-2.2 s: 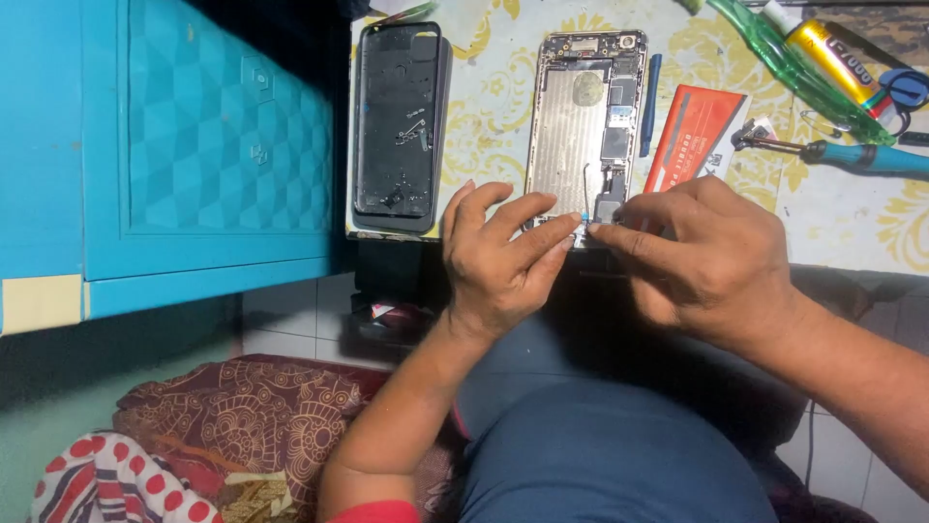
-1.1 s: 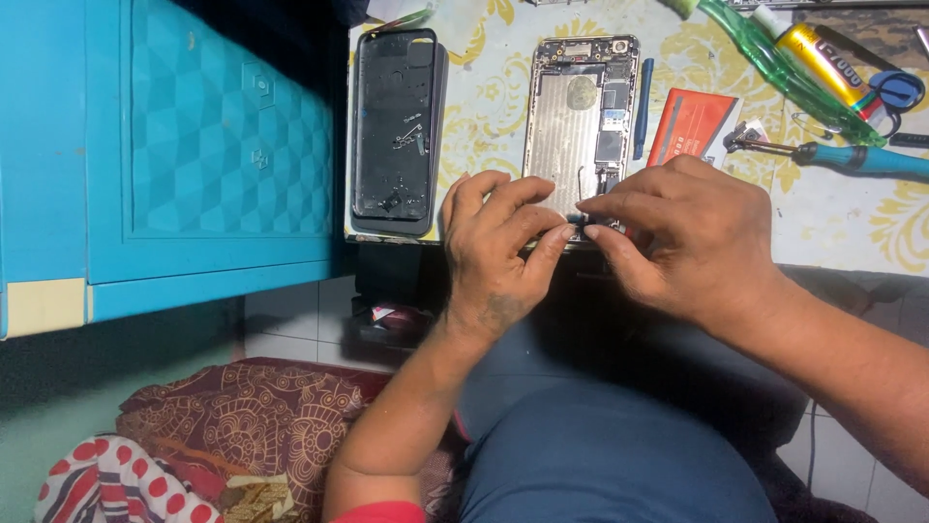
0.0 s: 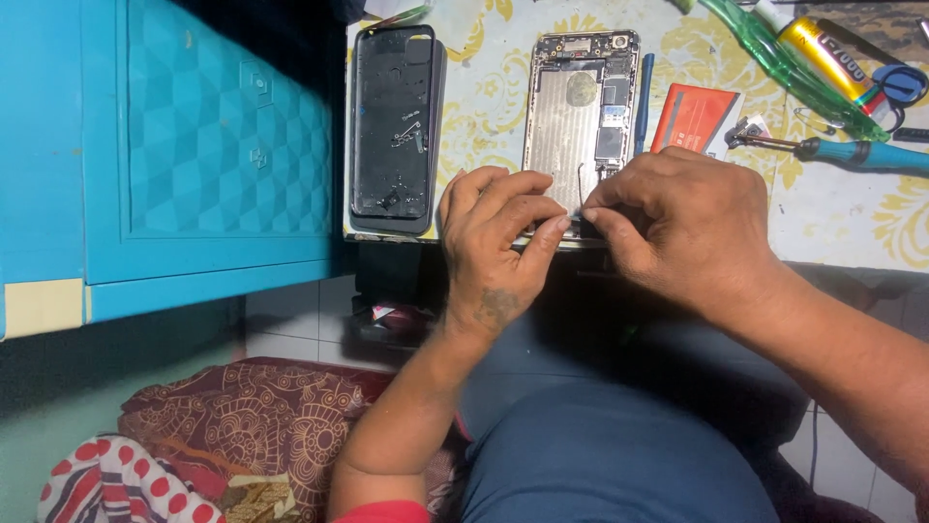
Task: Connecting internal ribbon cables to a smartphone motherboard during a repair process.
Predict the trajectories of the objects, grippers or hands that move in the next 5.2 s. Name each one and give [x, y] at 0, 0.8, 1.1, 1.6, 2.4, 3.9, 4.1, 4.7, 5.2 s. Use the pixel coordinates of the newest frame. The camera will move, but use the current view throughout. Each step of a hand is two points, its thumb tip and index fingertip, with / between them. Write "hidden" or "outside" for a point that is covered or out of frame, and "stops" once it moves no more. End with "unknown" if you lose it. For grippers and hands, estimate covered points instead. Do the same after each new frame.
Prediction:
small dark metal connector cover plate: [573, 221] [567, 197] [569, 204] [570, 220] [615, 147] [622, 70] [618, 72] [618, 66] [593, 63]
left hand: [565, 215]/[559, 213] [564, 202]/[559, 197] [566, 211]/[560, 198] [562, 208]/[567, 185] [578, 181]/[564, 162] [591, 87]/[596, 58] [582, 82]/[585, 67] [550, 74]/[564, 53] [542, 76]/[556, 55]
right hand: [596, 207]/[601, 207] [593, 197]/[599, 197] [587, 207]/[581, 195] [573, 218]/[580, 202] [627, 142]/[643, 143] [650, 62]/[653, 70] [656, 65]/[644, 65] [642, 57]/[641, 64] [617, 52]/[614, 61]

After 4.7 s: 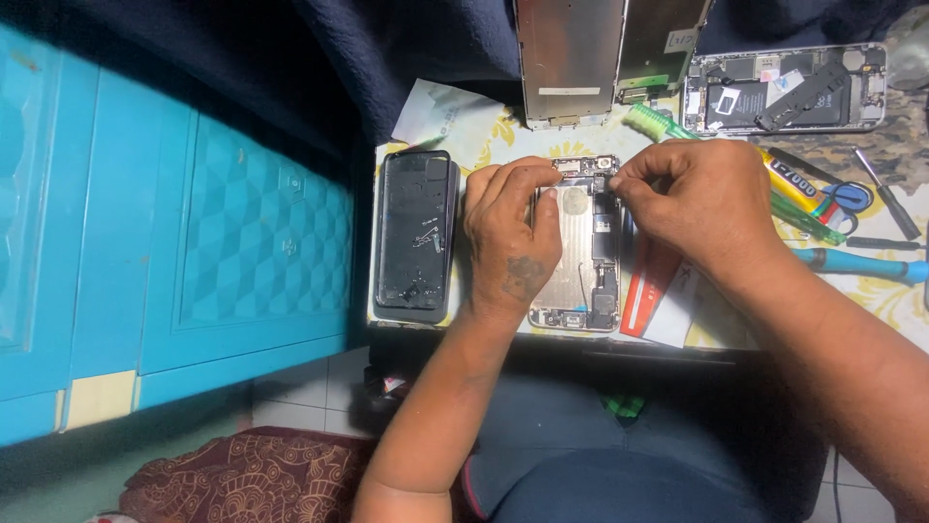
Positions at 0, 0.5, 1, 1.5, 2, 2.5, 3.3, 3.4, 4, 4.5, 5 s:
small dark metal connector cover plate: [604, 183] [583, 181] [623, 217] [614, 231] [613, 254] [607, 276] [607, 273] [608, 273] [610, 272] [613, 280] [608, 285]
left hand: [547, 195]/[558, 180] [540, 195]/[551, 180] [621, 246]/[616, 206] [622, 247]/[606, 222] [612, 262]/[604, 241] [610, 281]/[607, 262] [609, 290]/[601, 261] [608, 286]/[600, 259] [609, 287]/[603, 256] [618, 298]/[610, 272] [606, 300]/[593, 269]
right hand: [623, 177]/[623, 181] [601, 174]/[600, 179] [633, 217]/[637, 224] [625, 227]/[628, 238] [652, 228]/[654, 216] [664, 304]/[620, 282] [658, 285]/[623, 280] [646, 282]/[625, 279] [631, 295]/[629, 283] stops

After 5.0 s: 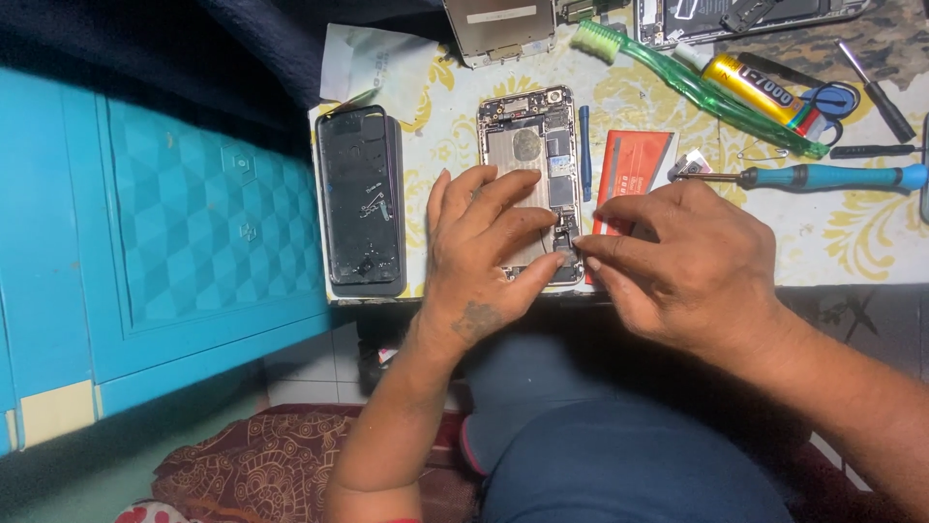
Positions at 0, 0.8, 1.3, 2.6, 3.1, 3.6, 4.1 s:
small dark metal connector cover plate: [563, 240] [573, 239] [576, 238] [566, 240] [551, 211] [565, 204] [563, 196]
left hand: [564, 255]/[545, 223] [558, 235]/[562, 230] [559, 233]/[566, 229] [551, 238]/[548, 241] [533, 215]/[533, 214] [549, 191]/[546, 201] [549, 184]/[546, 193]
right hand: [590, 249]/[581, 242] [589, 253]/[582, 243] [594, 253]/[593, 247] [606, 246]/[599, 238] stops

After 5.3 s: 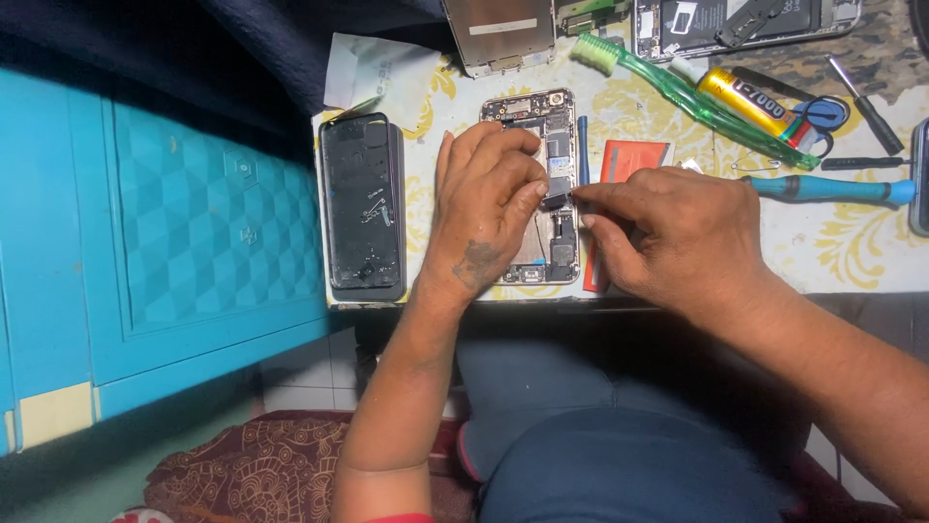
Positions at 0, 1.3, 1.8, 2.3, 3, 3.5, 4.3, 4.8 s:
small dark metal connector cover plate: [555, 202] [543, 166] [548, 178] [550, 173] [548, 152] [554, 151] [549, 158] [550, 173]
left hand: [541, 181]/[539, 188] [526, 147]/[528, 153] [531, 164]/[534, 172] [534, 168]/[538, 171] [550, 183]/[542, 144] [555, 182]/[554, 151] [544, 188]/[540, 161] [547, 189]/[538, 178]
right hand: [591, 213]/[583, 194] [587, 217]/[567, 210] [583, 220]/[569, 210] [582, 223]/[571, 215] [579, 219]/[570, 211] [580, 222]/[570, 211] [569, 153]/[562, 145] [591, 153]/[554, 143]

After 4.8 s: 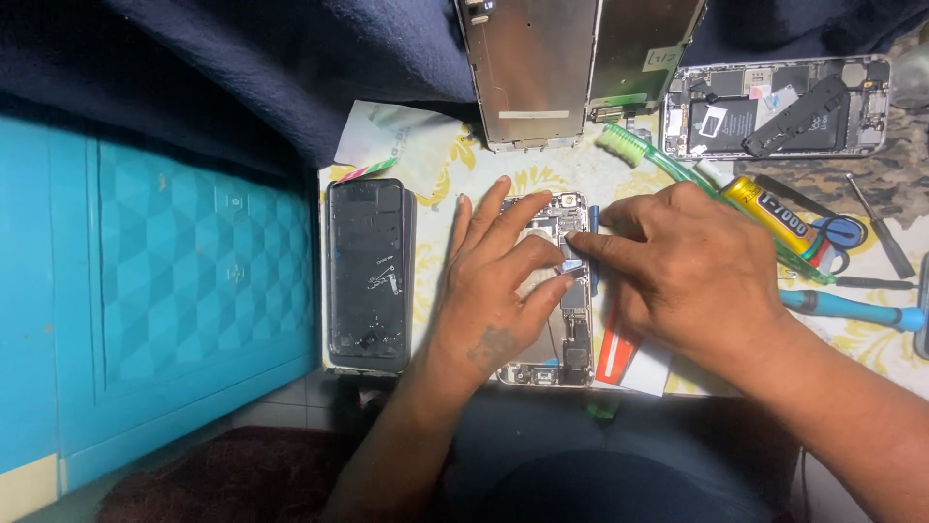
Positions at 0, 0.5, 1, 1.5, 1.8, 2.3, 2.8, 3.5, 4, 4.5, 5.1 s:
small dark metal connector cover plate: [570, 264] [522, 226] [534, 201] [536, 206] [533, 206] [525, 187] [528, 185] [531, 193] [534, 191] [532, 193] [532, 204]
left hand: [566, 280]/[558, 268] [506, 223]/[502, 227] [520, 194]/[522, 190] [523, 192]/[526, 194] [519, 194]/[521, 196] [506, 185]/[506, 185] [506, 187]/[507, 187] [508, 198]/[508, 196] [529, 208]/[526, 206] [512, 195]/[519, 173] [517, 195]/[522, 189]
right hand: [614, 248]/[577, 234] [617, 245]/[577, 237] [614, 247]/[578, 235] [605, 249]/[580, 236] [607, 249]/[581, 236] [606, 250]/[580, 240] [591, 253]/[579, 236] [542, 206]/[549, 191] [537, 184]/[538, 188] [541, 191]/[543, 194] [543, 192]/[541, 194]

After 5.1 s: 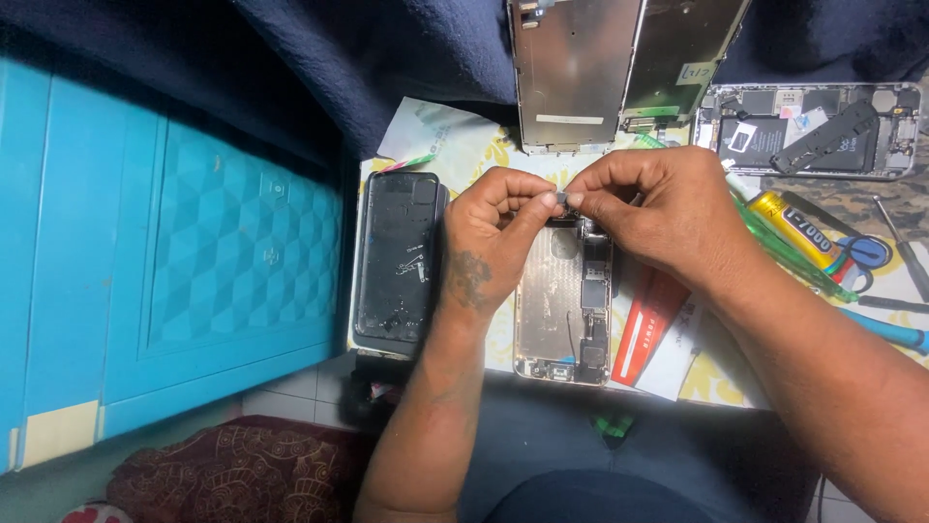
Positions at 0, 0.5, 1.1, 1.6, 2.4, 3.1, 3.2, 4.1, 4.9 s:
small dark metal connector cover plate: [562, 200] [559, 205] [554, 201] [552, 191] [551, 177] [556, 189] [557, 190] [547, 192] [564, 198]
left hand: [548, 191]/[553, 186] [501, 171]/[506, 157] [537, 187]/[539, 171] [540, 192]/[544, 182] [549, 198]/[547, 166] [545, 193]/[550, 177] [541, 195]/[552, 181] [553, 196]/[538, 181] [550, 198]/[554, 175]
right hand: [573, 190]/[571, 192] [586, 193]/[578, 202] [579, 190]/[569, 194] [566, 182]/[564, 187] [565, 176]/[565, 180] [566, 180]/[561, 188] [566, 181]/[561, 187] [562, 207]/[548, 188] [576, 201]/[566, 211]

